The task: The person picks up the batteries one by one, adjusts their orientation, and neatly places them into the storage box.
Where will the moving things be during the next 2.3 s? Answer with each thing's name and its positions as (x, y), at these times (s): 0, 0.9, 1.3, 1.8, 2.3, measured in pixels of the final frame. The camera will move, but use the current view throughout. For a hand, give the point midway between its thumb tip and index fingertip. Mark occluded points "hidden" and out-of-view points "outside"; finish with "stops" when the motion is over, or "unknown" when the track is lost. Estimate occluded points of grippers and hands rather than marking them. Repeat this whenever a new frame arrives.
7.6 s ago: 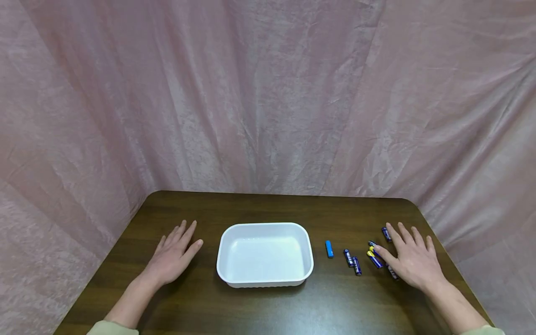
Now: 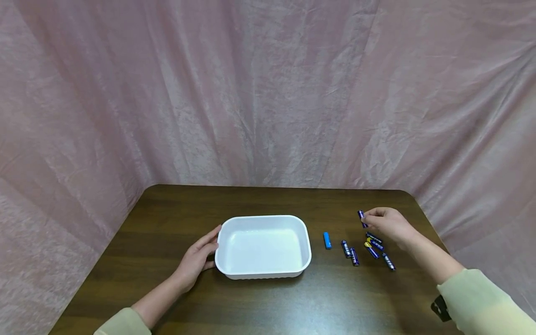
dark blue battery: (363, 219) (316, 223) (291, 231) (267, 232) (248, 237)
right hand: (358, 219) (313, 224) (289, 230) (264, 232) (246, 237)

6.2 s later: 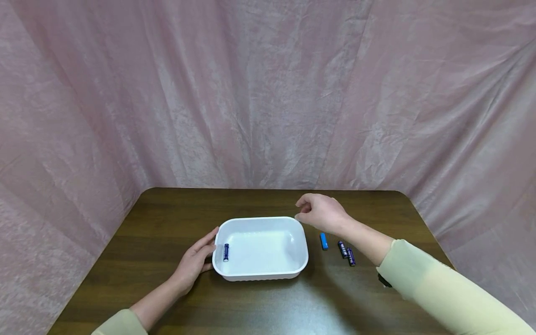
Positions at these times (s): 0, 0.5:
right hand: (293, 212) (332, 205)

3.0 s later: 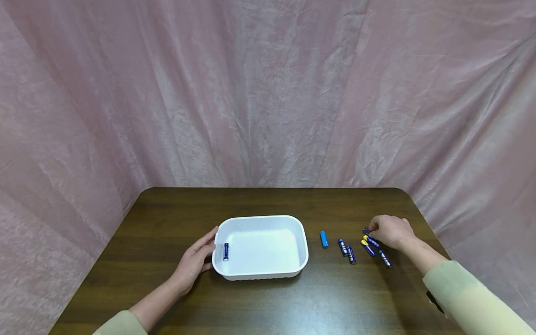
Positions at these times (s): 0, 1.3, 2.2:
dark blue battery: (370, 234) (370, 232) (367, 216)
right hand: (367, 234) (367, 232) (362, 215)

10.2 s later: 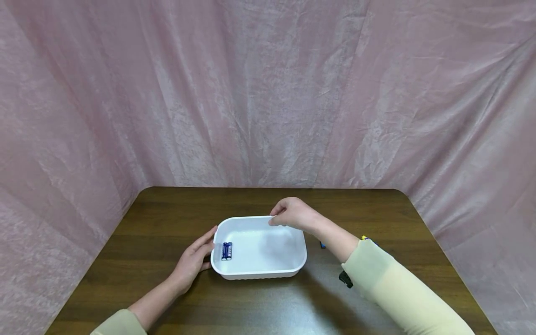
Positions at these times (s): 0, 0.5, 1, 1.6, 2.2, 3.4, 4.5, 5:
right hand: (268, 220) (289, 215) (310, 214) (330, 218) (349, 224) (366, 239) stops

